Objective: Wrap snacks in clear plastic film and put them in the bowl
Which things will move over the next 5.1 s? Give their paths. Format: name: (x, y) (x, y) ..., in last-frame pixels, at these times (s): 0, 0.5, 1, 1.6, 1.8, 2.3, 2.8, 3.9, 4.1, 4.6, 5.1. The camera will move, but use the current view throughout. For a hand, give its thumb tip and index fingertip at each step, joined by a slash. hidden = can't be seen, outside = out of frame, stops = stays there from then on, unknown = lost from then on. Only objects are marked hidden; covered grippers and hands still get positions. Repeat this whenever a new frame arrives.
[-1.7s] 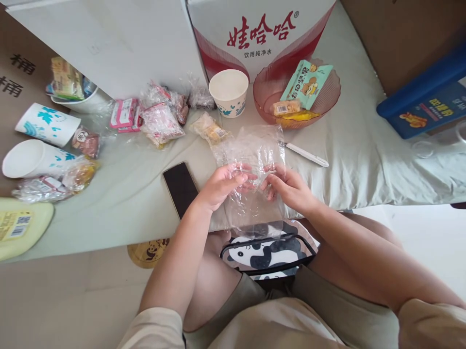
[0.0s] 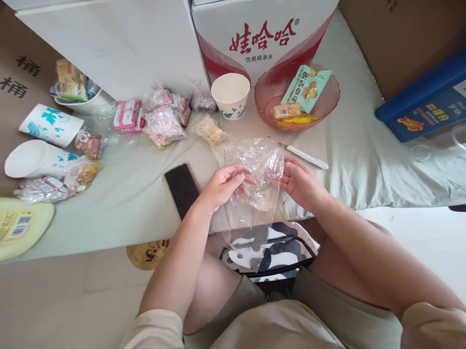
clear plastic film: (255, 189) (258, 177) (262, 175) (262, 189) (267, 187) (262, 185) (260, 177) (262, 179) (260, 181) (266, 162) (263, 178)
left hand: (250, 176)/(250, 175) (251, 179)/(252, 176) (242, 174)/(239, 177) (247, 176)/(239, 169) (253, 178)/(245, 160) (246, 172)/(246, 169) (256, 182)/(241, 153) (245, 175)/(242, 172) (235, 166)/(239, 175) (242, 174)/(236, 162) (265, 184)/(262, 168)
right hand: (278, 164)/(277, 162) (270, 181)/(264, 183) (291, 173)/(287, 180) (278, 177)/(283, 166) (286, 172)/(292, 150) (280, 170)/(282, 173) (268, 173)/(275, 160) (282, 167)/(279, 174) (284, 160)/(277, 180) (284, 158)/(292, 158) (263, 180)/(267, 177)

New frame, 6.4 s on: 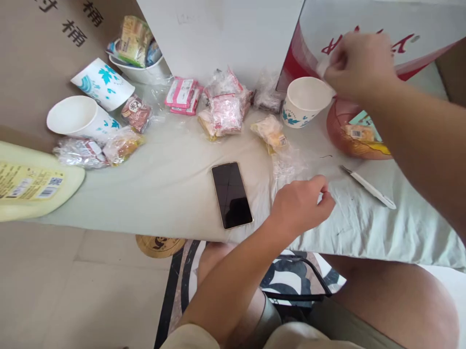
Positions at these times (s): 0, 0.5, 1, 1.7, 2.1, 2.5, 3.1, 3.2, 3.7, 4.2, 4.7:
clear plastic film: (324, 68) (306, 79) hidden hidden hidden hidden hidden hidden hidden hidden hidden
clear plastic film: (279, 147) (279, 147) (279, 147) (281, 150) (326, 172) (341, 177) (299, 156) (295, 156) (316, 168) (315, 173) (316, 186)
yellow snack packet: (269, 133) (269, 133) (269, 133) (278, 151) (322, 170) (338, 175) (292, 152) (290, 152) (310, 165) (311, 170) (318, 188)
white utility knife: (369, 188) (369, 188) (369, 188) (369, 188) (369, 188) (369, 188) (362, 179) (361, 179) (333, 192) (351, 184) (369, 189)
left hand: (326, 197)/(326, 199) (326, 204)/(326, 207) (333, 201)/(329, 205) (319, 188)/(310, 197) (315, 184)/(305, 186) (332, 189)/(316, 159) (305, 164)/(277, 138) (302, 165)/(275, 139) (321, 188)/(298, 157) (317, 181)/(291, 158) (306, 180)/(297, 164)
right hand: (330, 71)/(325, 78) (305, 80)/(301, 88) unknown

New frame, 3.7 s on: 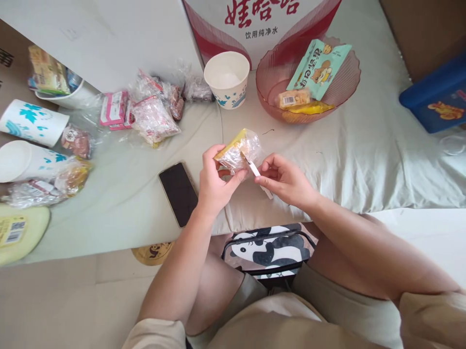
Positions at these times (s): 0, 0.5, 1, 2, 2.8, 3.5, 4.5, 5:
clear plastic film: (240, 153) (243, 158) (251, 169) (244, 160) (257, 186) (252, 187) stops
yellow snack packet: (235, 152) (239, 156) (253, 171) (247, 161) (252, 163) (264, 157) (307, 112) (334, 83)
white utility knife: (256, 174) (287, 157) (302, 159) stops
left hand: (250, 171)/(225, 147) (242, 166)/(223, 149) (241, 166)/(232, 153) (213, 158)/(198, 137) (240, 179)/(238, 167) (231, 168)/(225, 164) (221, 165)/(217, 165) (224, 160)/(219, 167)
right hand: (250, 180)/(265, 172) (280, 162)/(284, 158) (264, 186)/(260, 168) (279, 169)/(272, 159) (278, 176)/(267, 164) (270, 177)/(261, 164) unknown

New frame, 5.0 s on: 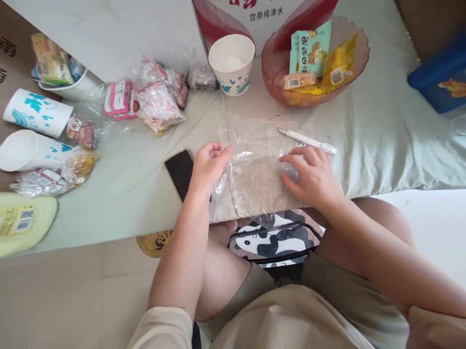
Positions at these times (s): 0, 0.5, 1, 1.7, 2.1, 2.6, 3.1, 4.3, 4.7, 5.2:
clear plastic film: (258, 170) (259, 164) (257, 165) (268, 159) (283, 164) (298, 192) (308, 239) (281, 169) (276, 174) (288, 174)
left hand: (229, 145)/(225, 153) (223, 152)/(228, 148) (215, 146)/(201, 128) (221, 147)/(222, 144) (222, 148)/(215, 153) (236, 148)/(232, 151) (264, 167)/(261, 164) (266, 141)/(270, 145) (263, 150)/(262, 154) (288, 168)/(275, 171)
right hand: (283, 170)/(280, 160) (293, 167)/(287, 163) (299, 148)/(312, 120) (318, 150)/(314, 142) (349, 146)/(350, 163) (332, 138)/(315, 148) (275, 207)/(284, 206) (298, 148)/(294, 153) (292, 160)/(301, 135) (304, 146)/(307, 120)

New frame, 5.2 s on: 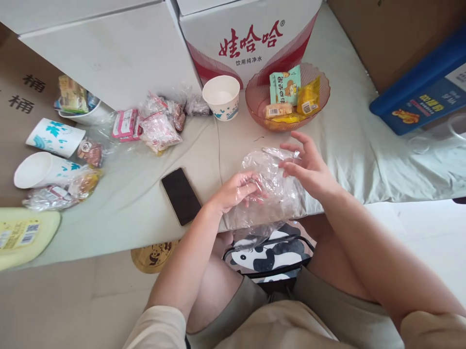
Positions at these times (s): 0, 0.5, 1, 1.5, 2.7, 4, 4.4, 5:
clear plastic film: (269, 189) (269, 188) (263, 178) (260, 173) (264, 184) (259, 176) (256, 171) (271, 160)
left hand: (268, 184)/(259, 187) (260, 181)/(251, 184) (258, 172)/(246, 172) (251, 172)/(242, 167) (245, 175)/(239, 175) (247, 176)/(246, 169) (238, 167)/(233, 166) (240, 169)/(228, 160)
right hand: (280, 166)/(284, 143) (285, 152)/(281, 151) (303, 144)/(301, 139) (273, 165)/(278, 174) (297, 161)/(287, 159) (270, 168)/(276, 176) (275, 165)/(273, 164) (284, 160)/(291, 157)

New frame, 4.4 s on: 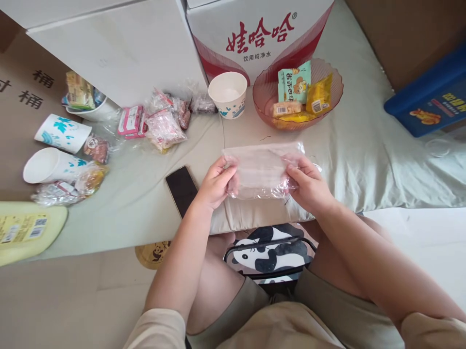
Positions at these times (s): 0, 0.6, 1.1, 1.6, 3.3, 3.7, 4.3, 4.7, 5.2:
clear plastic film: (262, 172) (279, 160) (276, 160) (280, 171) hidden hidden hidden hidden hidden
pink and white snack in film: (165, 129) (165, 129) (165, 129) (165, 129) (165, 129) (165, 129) (163, 128) (200, 147) (257, 170)
left hand: (244, 167)/(238, 166) (246, 169)/(233, 160) (278, 170)/(273, 154) (277, 168)/(270, 158) unknown
right hand: (283, 166)/(281, 165) (292, 161)/(299, 157) (276, 170)/(278, 172) (284, 163)/(293, 155) (259, 167)/(257, 171) (258, 167)/(257, 171) (254, 172)/(250, 175) (260, 169)/(253, 167) (274, 173)/(269, 169)

